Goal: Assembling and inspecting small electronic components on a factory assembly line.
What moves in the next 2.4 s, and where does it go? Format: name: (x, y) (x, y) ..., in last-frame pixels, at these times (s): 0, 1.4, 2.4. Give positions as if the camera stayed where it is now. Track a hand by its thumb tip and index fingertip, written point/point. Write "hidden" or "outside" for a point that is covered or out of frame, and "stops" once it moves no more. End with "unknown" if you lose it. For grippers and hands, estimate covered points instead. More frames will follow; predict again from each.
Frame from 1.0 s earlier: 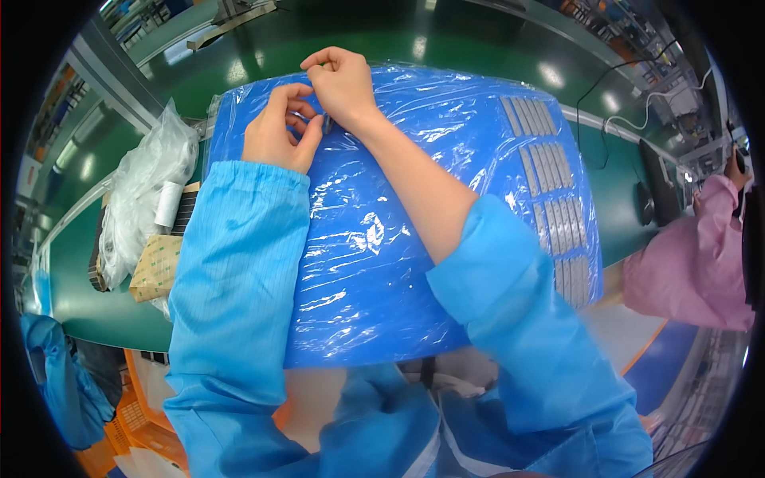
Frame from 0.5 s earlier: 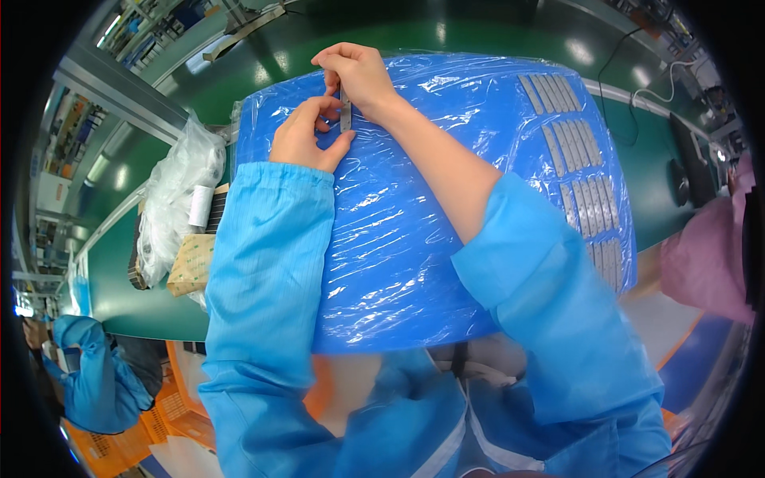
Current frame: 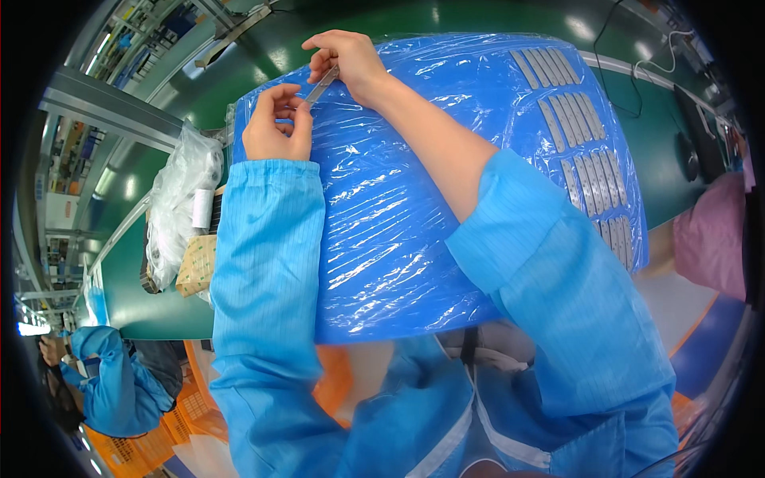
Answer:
small gray metal strip: (322, 86) (284, 100) (274, 70)
left hand: (306, 105)/(297, 91) (275, 97)/(271, 91) (277, 99)/(279, 83)
right hand: (313, 41)/(303, 50) (330, 20)/(304, 42) (325, 26)/(300, 48)

